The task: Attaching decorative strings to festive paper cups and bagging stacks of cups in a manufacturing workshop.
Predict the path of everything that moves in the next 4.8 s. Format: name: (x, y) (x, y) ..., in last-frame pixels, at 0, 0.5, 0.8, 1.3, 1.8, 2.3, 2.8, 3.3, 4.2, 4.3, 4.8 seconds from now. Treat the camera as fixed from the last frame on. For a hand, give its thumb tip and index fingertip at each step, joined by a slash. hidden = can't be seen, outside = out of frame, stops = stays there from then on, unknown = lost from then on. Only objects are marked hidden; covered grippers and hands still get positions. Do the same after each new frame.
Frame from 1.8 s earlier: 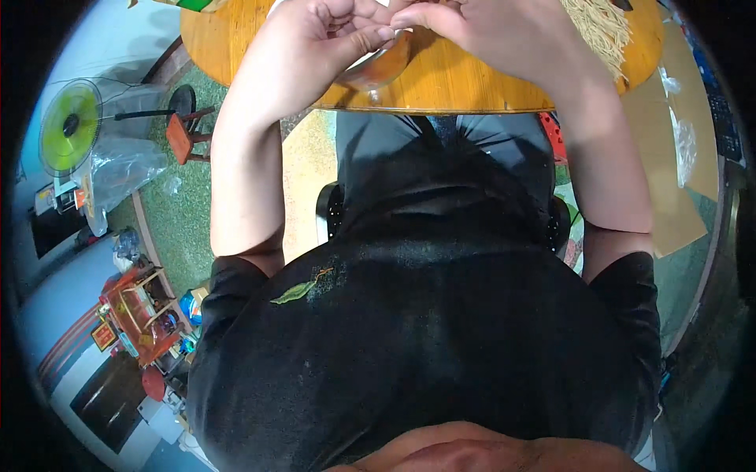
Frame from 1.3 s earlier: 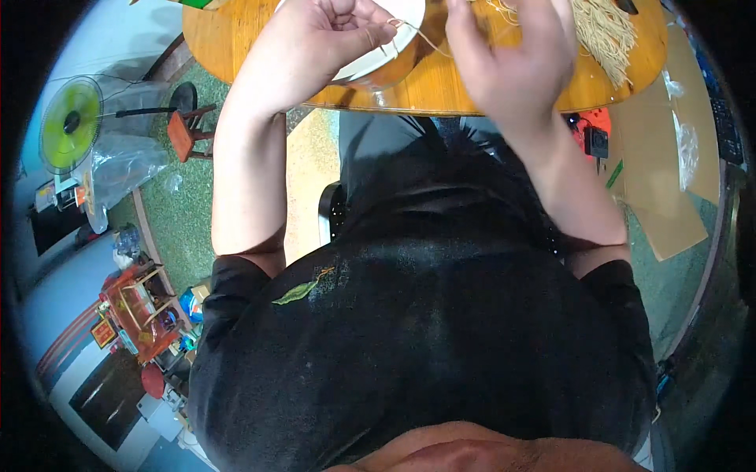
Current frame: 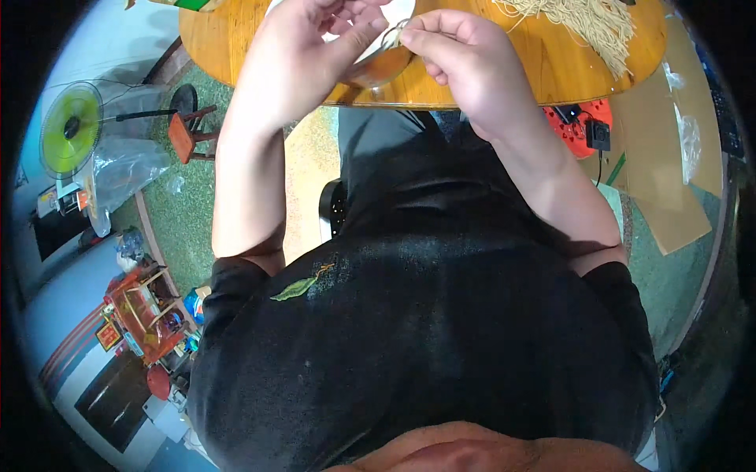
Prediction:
orange Halloween paper cup: (360, 38) (344, 32) (342, 27) (340, 28) (353, 43) (354, 38) (357, 37) (357, 39) (352, 41) stops
beige twine string: (395, 33) (396, 40) (392, 35) (392, 37) (388, 53) (392, 30) (398, 22) (391, 35) (401, 37) (402, 38) (405, 27)
left hand: (392, 29)/(384, 16) (384, 44)/(389, 32) (382, 43)/(381, 31) (367, 72)/(370, 64) (367, 38)/(369, 36) (375, 30)/(382, 34) (372, 27)/(375, 27) (379, 41)/(389, 27) (378, 50)/(381, 32) (378, 52)/(382, 36) (383, 42)/(387, 27)
right hand: (403, 35)/(395, 38) (406, 36)/(403, 38) (419, 30)/(421, 20) (425, 12)/(429, 7) (393, 17)/(391, 9) (406, 67)/(400, 60) (402, 54)/(395, 53) (405, 40)/(397, 39) (407, 43)/(402, 50) (411, 45)/(405, 50) (402, 41)/(395, 48)

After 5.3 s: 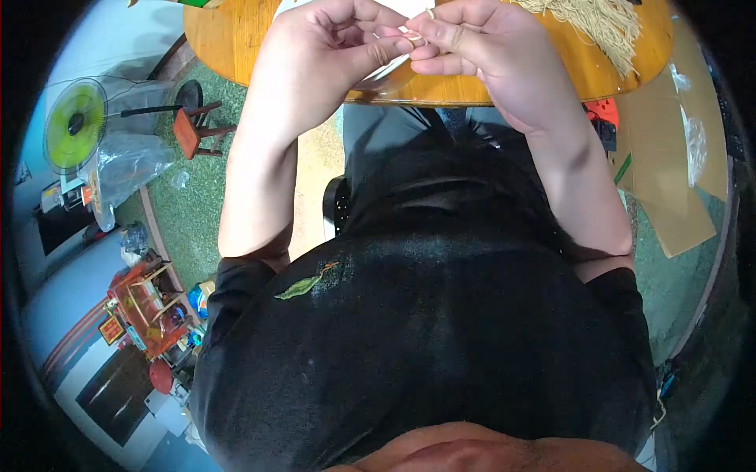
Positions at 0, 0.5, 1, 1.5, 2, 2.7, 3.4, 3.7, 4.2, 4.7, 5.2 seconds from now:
orange Halloween paper cup: (357, 38) (359, 40) (361, 40) (354, 41) (356, 39) (354, 31) (351, 20) (348, 14) (341, 14) outside (350, 4)
beige twine string: (413, 32) (417, 30) (411, 26) (414, 31) (413, 31) (420, 66) (415, 54) (422, 55) (419, 86) (415, 61) (450, 71)
left hand: (405, 45)/(404, 32) (397, 48)/(400, 43) (415, 37)/(411, 24) (403, 31)/(411, 29) (404, 26)/(410, 34) (391, 33)/(384, 33) (400, 66)/(407, 36) (409, 66)/(390, 56) (408, 65)/(373, 64) (368, 51)/(353, 44) (337, 59)/(333, 58)
right hand: (425, 19)/(414, 32) (429, 34)/(418, 36) (431, 38)/(429, 27) (430, 34)/(430, 20) (430, 38)/(431, 25) (451, 85)/(458, 70) (401, 103)/(405, 86) (410, 97)/(436, 59) (406, 104)/(419, 93) (448, 91)/(435, 112) (533, 113)/(526, 119)

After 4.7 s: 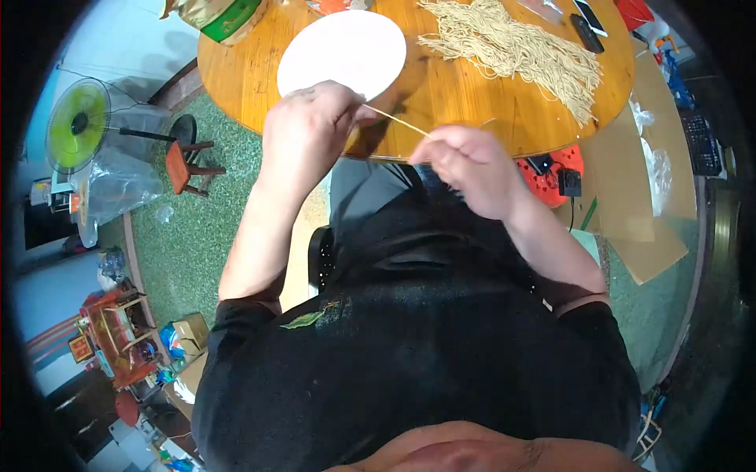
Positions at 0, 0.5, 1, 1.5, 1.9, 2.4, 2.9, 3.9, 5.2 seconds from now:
orange Halloween paper cup: (344, 64) (355, 71) (340, 80) (327, 82) (343, 78) (350, 84) (350, 84) (367, 104) (362, 101)
beige twine string: (402, 123) (429, 132) (439, 123) (481, 52) (450, 74) (439, 95) (414, 112) (397, 109) (393, 99)
left hand: (364, 112)/(353, 105) (340, 117)/(337, 115) (317, 129)/(309, 115) (289, 125)/(311, 109) (371, 127)/(362, 95) (403, 132)/(411, 117) (395, 148)/(398, 135) (372, 96)/(373, 92) (373, 115)/(377, 111)
right hand: (427, 148)/(416, 167) (491, 162)/(487, 168) (526, 140)/(507, 153) (508, 54)/(482, 46) (452, 98)/(432, 79) (442, 120)/(422, 106) (403, 155)/(405, 127) (391, 121)/(396, 114) (386, 121)/(395, 117)

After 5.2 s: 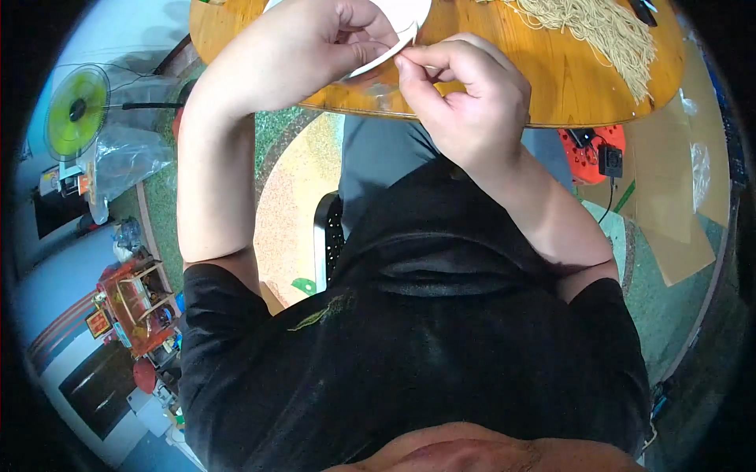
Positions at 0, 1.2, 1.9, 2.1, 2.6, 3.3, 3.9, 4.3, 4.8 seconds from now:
beige twine string: (413, 35) (395, 27) (415, 37) (421, 46) (386, 27) (412, 29) (408, 41) (399, 47) (397, 55)
left hand: (385, 56)/(392, 52) (388, 23)/(382, 26) (406, 38)/(424, 21) (403, 38)/(422, 22) (396, 31)/(399, 45) (399, 0)/(403, 16) (399, 6)/(386, 21) (397, 6)/(382, 21) (398, 12)/(376, 25)
right hand: (404, 65)/(416, 60) (421, 37)/(443, 16) (437, 41)/(459, 32) (437, 34)/(461, 27) (441, 30)/(459, 25) (438, 47)/(450, 38) (424, 52)/(424, 51) (419, 45)/(418, 26) (408, 60)/(402, 53)

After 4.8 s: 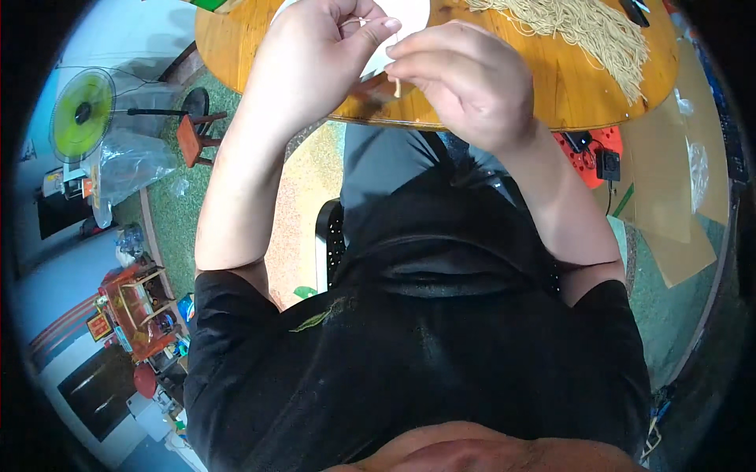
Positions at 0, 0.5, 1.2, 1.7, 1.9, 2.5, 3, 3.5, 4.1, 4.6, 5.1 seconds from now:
orange Halloween paper cup: (364, 38) (363, 43) (361, 54) (370, 61) (369, 67) (372, 72) (379, 71) (378, 73) (373, 63) (375, 56) (407, 46)
beige twine string: (393, 65) (378, 33) (415, 43) (458, 22) (470, 27) (476, 47) (467, 60) (466, 71) (461, 82) (463, 65) (493, 54)
left hand: (393, 24)/(373, 36) (359, 17)/(350, 19) outside (424, 57)/(438, 26) (445, 65)/(452, 40) (459, 78)/(472, 48) (459, 69)/(473, 26) (466, 59)/(472, 56) (443, 45)/(439, 51) (455, 119)/(449, 76) (447, 123)/(453, 89)
right hand: (403, 70)/(398, 63) (404, 35)/(404, 33) (431, 47)/(417, 53) (463, 37)/(448, 42) (489, 48)/(467, 49) (480, 64)/(477, 63) (474, 73)/(478, 62) (466, 78)/(470, 70) (480, 92)/(489, 84) (490, 63)/(490, 54) (446, 174)/(507, 34)

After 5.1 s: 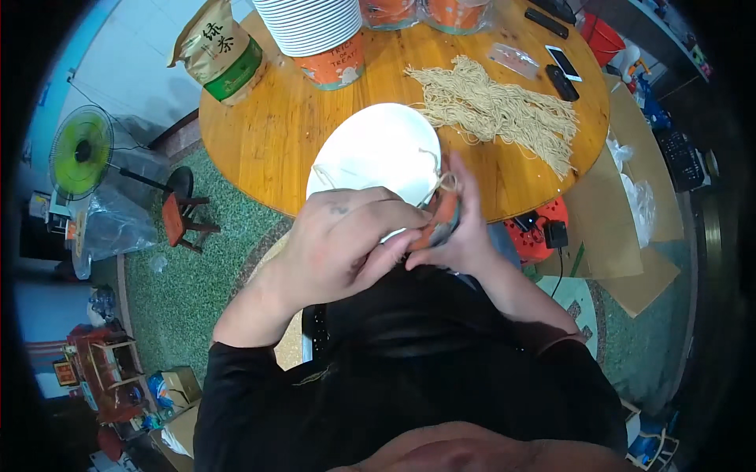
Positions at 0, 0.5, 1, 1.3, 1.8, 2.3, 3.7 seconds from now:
orange Halloween paper cup: (380, 171) (418, 54) (410, 27) (403, 27) (403, 27) (403, 27) hidden
orange Halloween paper cup: hidden hidden hidden hidden hidden outside (402, 187)
left hand: (409, 235)/(412, 215) (357, 155)/(325, 129) (370, 167)/(356, 158) (371, 170)/(357, 161) (369, 166)/(356, 158) (368, 161)/(359, 158) (384, 211)/(363, 180)
right hand: (411, 268)/(452, 154) (430, 52)/(467, 9) (400, 9)/outside outside outside outside (416, 243)/(454, 139)

